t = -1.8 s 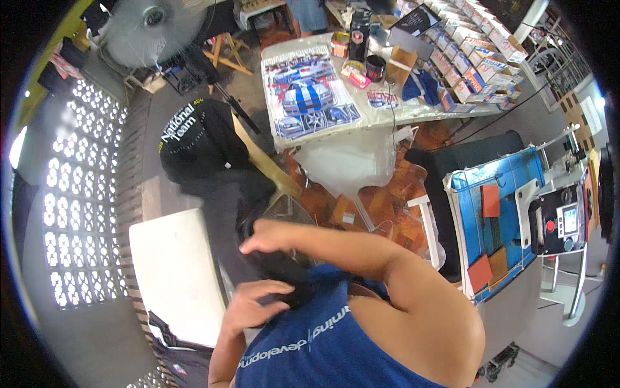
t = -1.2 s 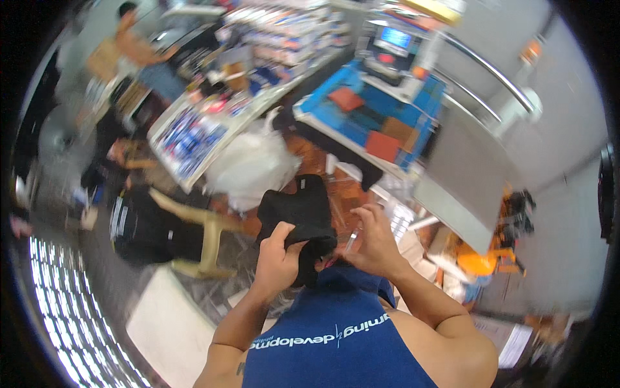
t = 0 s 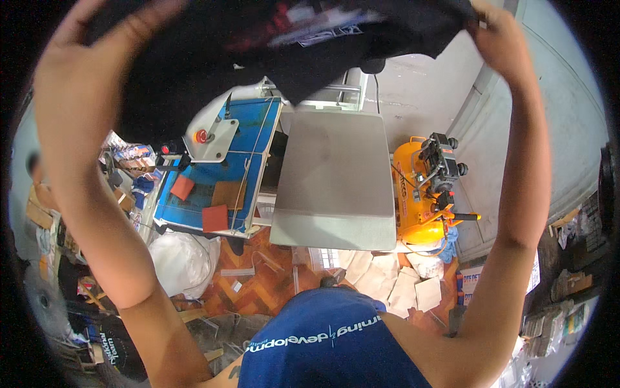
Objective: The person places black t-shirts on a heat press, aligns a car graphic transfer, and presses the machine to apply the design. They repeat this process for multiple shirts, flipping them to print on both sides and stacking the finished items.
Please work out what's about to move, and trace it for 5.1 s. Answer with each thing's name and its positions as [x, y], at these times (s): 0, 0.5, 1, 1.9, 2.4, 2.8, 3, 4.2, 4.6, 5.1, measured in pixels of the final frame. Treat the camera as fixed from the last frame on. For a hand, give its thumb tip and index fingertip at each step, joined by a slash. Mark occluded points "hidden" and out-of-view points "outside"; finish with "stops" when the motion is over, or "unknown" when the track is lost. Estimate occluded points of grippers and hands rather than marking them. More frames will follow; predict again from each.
black t-shirt with car graphic: [271, 48] [317, 211] [323, 247] [271, 206] stops
blue and white sliding heat press head: [208, 160] [208, 160] [208, 160] [208, 160] [203, 146] [198, 151] [198, 149] [265, 153] [317, 136] [362, 132]
small clear transfer backing film: hidden [348, 129] [348, 129] [348, 162] [350, 163] [349, 164] [347, 162] [325, 176] hidden hidden
left hand: [143, 40]/[149, 3] [290, 309]/[290, 301] [273, 346]/[273, 344] [213, 231]/[213, 223] [191, 155]/[175, 154] [190, 171]/[175, 160] [191, 171]/[176, 159] [317, 208]/[301, 175] [159, 235]/[160, 235] [162, 235]/[172, 237]
right hand: [471, 21]/[461, 8] [400, 226]/[395, 223] [376, 304]/[370, 302] [346, 166]/[351, 165] [347, 169]/[350, 163] [352, 167]/[346, 161] [350, 169]/[341, 164] [354, 181]/[353, 176] [299, 150]/[343, 133] [372, 137]/[408, 137]

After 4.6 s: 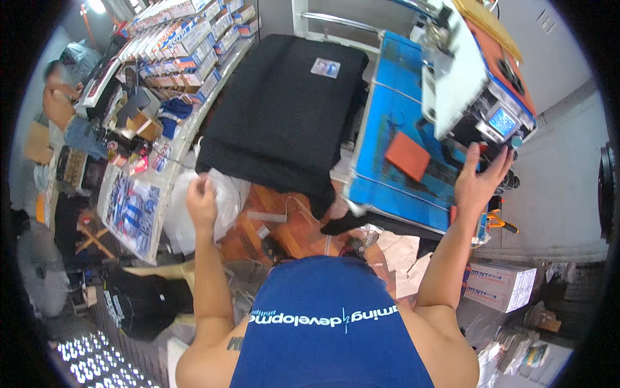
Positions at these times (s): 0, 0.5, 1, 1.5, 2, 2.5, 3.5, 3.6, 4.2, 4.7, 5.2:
black t-shirt with car graphic: [286, 112] [286, 112] [279, 106] [271, 115] [286, 12] [286, 97] [316, 86] [315, 92] [321, 101] [326, 102] [315, 87]
blue and white sliding heat press head: [450, 116] [475, 124] [467, 139] [460, 126] stops
left hand: [209, 182]/[209, 181] [197, 174]/[207, 175] [191, 176]/[195, 177] [180, 184]/[181, 184] [168, 25]/[177, 19] [206, 99]/[207, 98] [294, 34]/[293, 31] [306, 45]/[304, 41] [352, 54]/[353, 55] [362, 50]/[363, 46] [258, 109]/[251, 112]
right hand: [473, 143]/[508, 146] [514, 154]/[532, 167] [524, 164]/[538, 174] [335, 199]/[335, 201] [457, 35]/[447, 32] [364, 121]/[372, 123] [399, 52]/[401, 58] [368, 52]/[384, 53] [349, 143]/[339, 168] [365, 143]/[363, 148] [367, 144]/[361, 144]

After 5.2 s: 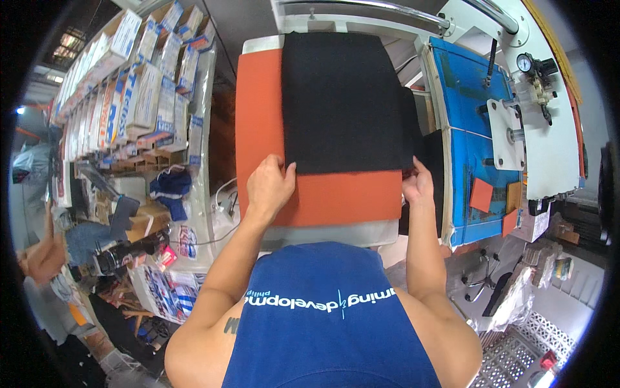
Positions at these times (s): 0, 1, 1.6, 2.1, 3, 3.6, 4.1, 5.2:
left hand: [290, 164]/[281, 168] [294, 49]/[285, 36] [272, 214]/[262, 200] [122, 123]/[120, 116] [139, 84]/[138, 78] [136, 90]/[130, 90] [131, 95]/[132, 90] [281, 184]/[288, 172]
right hand: [414, 155]/[405, 154] [402, 147]/[398, 150] [378, 185]/[384, 171] [330, 236]/[324, 230] [346, 227]/[346, 221] [340, 228]/[338, 223] [335, 232]/[333, 227] [322, 182]/[322, 178]

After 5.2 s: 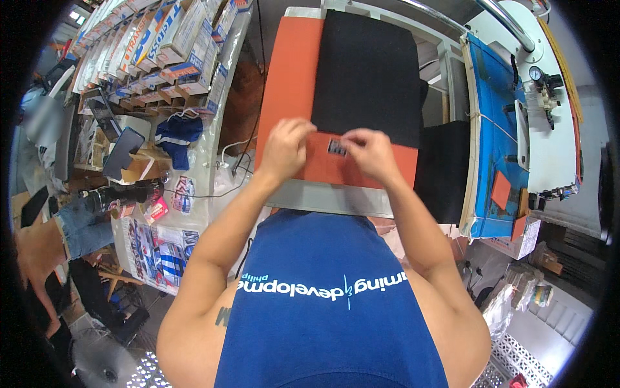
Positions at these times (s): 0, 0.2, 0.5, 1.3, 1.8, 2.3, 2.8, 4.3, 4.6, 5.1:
small square logo transfer: [337, 147] [337, 108] [335, 105] [340, 107] [331, 107] [333, 108] [336, 120] [331, 106] stops
left hand: [303, 138]/[313, 127] [297, 125]/[312, 120] [302, 112]/[324, 103] [299, 108]/[309, 92] [304, 114]/[323, 107] [302, 108]/[314, 98] [319, 123]/[320, 114] [307, 112]/[322, 104] stops
right hand: [344, 143]/[343, 140] [343, 103]/[344, 102] [340, 95]/[343, 93] [342, 100]/[345, 97] [339, 111]/[339, 102] [339, 106]/[338, 96] [343, 119]/[348, 113] [339, 108]/[340, 100] stops

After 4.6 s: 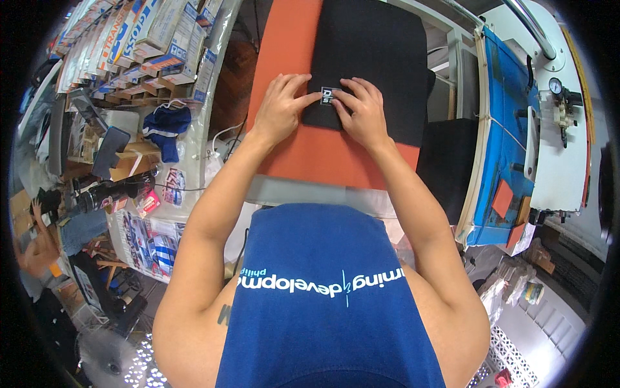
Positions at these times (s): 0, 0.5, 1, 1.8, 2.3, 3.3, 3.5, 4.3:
blue and white sliding heat press head: [529, 141] [529, 141] [529, 141] [529, 141] [530, 145] [410, 129] [391, 118] [359, 114]
right hand: [336, 102]/[337, 93] [338, 102]/[339, 92] [339, 102]/[342, 91] [468, 110]/[473, 107] [534, 196]/[533, 217] [378, 178]/[481, 157] [340, 178]/[431, 136] [501, 130]/[501, 127]

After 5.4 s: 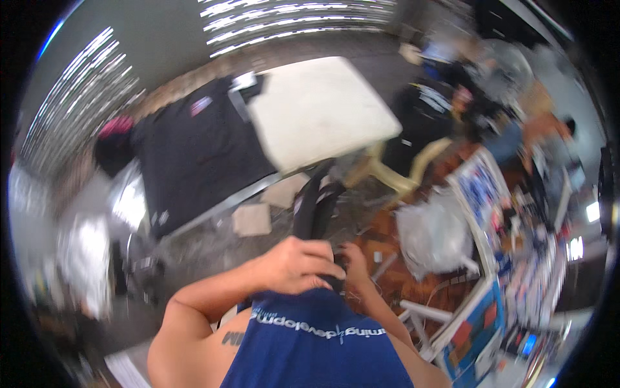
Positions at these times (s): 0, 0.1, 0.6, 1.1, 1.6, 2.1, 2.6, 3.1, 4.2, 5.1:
black t-shirt with car graphic: [316, 213] [305, 219] [188, 180] [134, 44] [183, 151] [209, 146] [209, 146] [209, 146] hidden hidden
left hand: [323, 286]/[340, 275] [299, 278]/[306, 261] [53, 184]/[53, 182] unknown
right hand: [333, 267]/[337, 253] [343, 254]/[349, 246] [320, 71]/[310, 60] outside [280, 165]/[271, 160] [341, 290]/[344, 289] [378, 283]/[378, 282] [503, 330]/[509, 329] [506, 325]/[503, 334] [507, 322]/[507, 329]

